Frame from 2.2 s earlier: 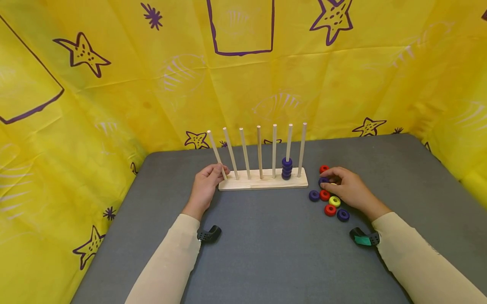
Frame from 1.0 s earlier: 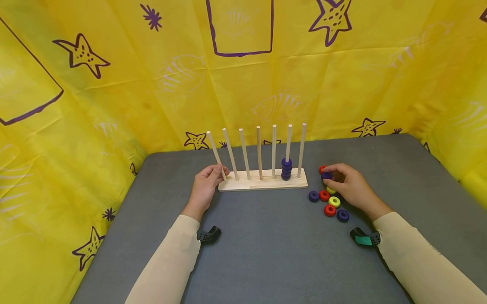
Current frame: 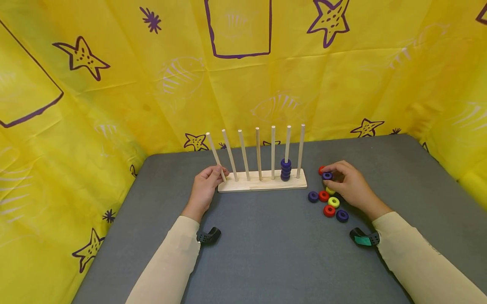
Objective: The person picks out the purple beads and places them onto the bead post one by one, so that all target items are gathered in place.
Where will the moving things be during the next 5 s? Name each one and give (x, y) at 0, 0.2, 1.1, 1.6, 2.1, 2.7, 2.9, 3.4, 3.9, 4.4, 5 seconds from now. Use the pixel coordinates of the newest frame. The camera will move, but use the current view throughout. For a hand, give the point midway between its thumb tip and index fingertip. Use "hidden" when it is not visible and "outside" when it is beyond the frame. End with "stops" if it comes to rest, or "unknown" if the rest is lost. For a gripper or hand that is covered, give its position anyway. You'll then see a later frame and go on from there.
purple bead: (327, 176) (326, 174) (325, 172) (323, 171) (323, 168) (320, 164) (319, 161) (315, 153) (310, 142) (305, 135) (297, 128)
right hand: (323, 178) (321, 177) (320, 174) (319, 172) (319, 170) (316, 166) (314, 163) (311, 154) (306, 143) (301, 137) (293, 128)

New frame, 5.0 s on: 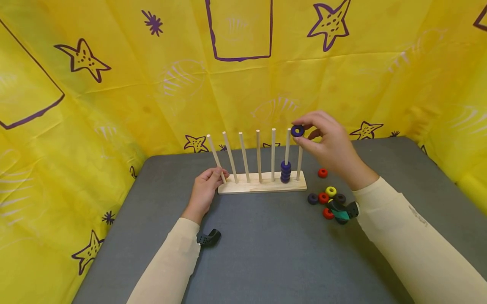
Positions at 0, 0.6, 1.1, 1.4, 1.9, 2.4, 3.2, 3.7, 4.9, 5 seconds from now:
purple bead: (298, 131) (291, 129) (290, 128) (290, 128) (289, 131) (286, 161) stops
right hand: (293, 131) (285, 129) (285, 129) (284, 129) (283, 132) (284, 133) (287, 134) (297, 129) (321, 138) (323, 140)

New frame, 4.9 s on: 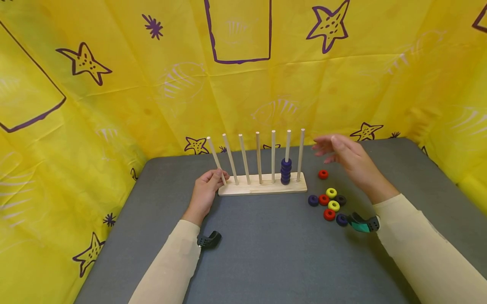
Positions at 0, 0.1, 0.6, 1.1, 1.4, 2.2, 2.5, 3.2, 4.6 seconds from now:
purple bead: (341, 200) (341, 200) (341, 200) (341, 200) (341, 200) (341, 200) (341, 199) (343, 196) (347, 190)
right hand: (321, 140) (323, 142) (335, 151) (345, 164) (345, 172) (339, 190) (338, 194) (340, 195) (343, 191)

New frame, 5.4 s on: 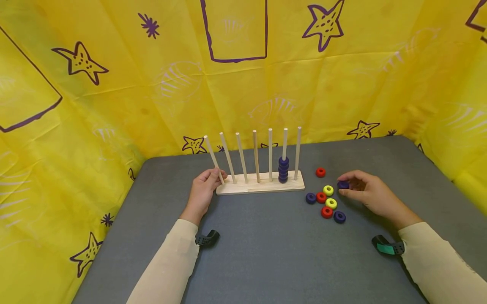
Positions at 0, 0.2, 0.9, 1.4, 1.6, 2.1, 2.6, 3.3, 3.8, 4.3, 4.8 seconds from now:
purple bead: (343, 185) (343, 185) (342, 181) (339, 180) (337, 180) (334, 175) (327, 167) (316, 156) (308, 148) (299, 140) (292, 132)
right hand: (339, 187) (339, 187) (338, 184) (335, 183) (333, 183) (329, 179) (321, 170) (311, 159) (303, 153) (293, 142) (285, 134)

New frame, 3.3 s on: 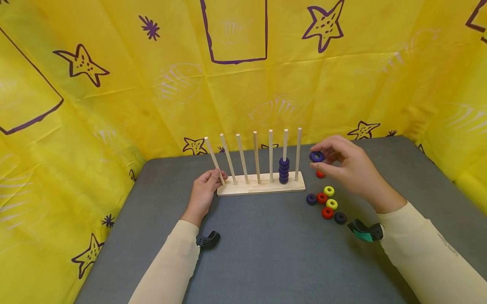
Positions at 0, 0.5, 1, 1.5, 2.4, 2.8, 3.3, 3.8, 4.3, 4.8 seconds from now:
purple bead: (317, 156) (308, 149) (299, 140) (292, 132) (287, 130) (287, 129) (286, 132) (284, 157) stops
right hand: (311, 160) (303, 153) (293, 143) (285, 135) (281, 131) (281, 130) (281, 133) (281, 136) (283, 135) (289, 132)

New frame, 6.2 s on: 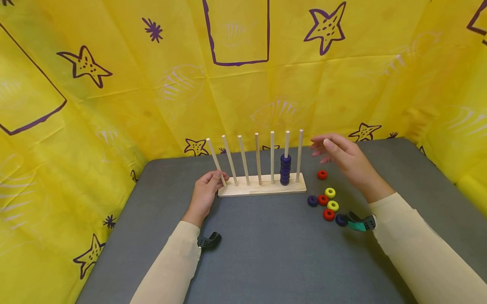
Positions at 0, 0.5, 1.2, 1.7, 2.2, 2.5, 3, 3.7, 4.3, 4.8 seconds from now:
purple bead: (342, 220) (342, 220) (342, 220) (342, 220) (342, 220) (341, 217) (343, 209) (344, 206) (344, 203) (345, 199)
right hand: (316, 141) (324, 158) (336, 184) (339, 198) (336, 211) (335, 213) (340, 210) (341, 208) (341, 205) (340, 202)

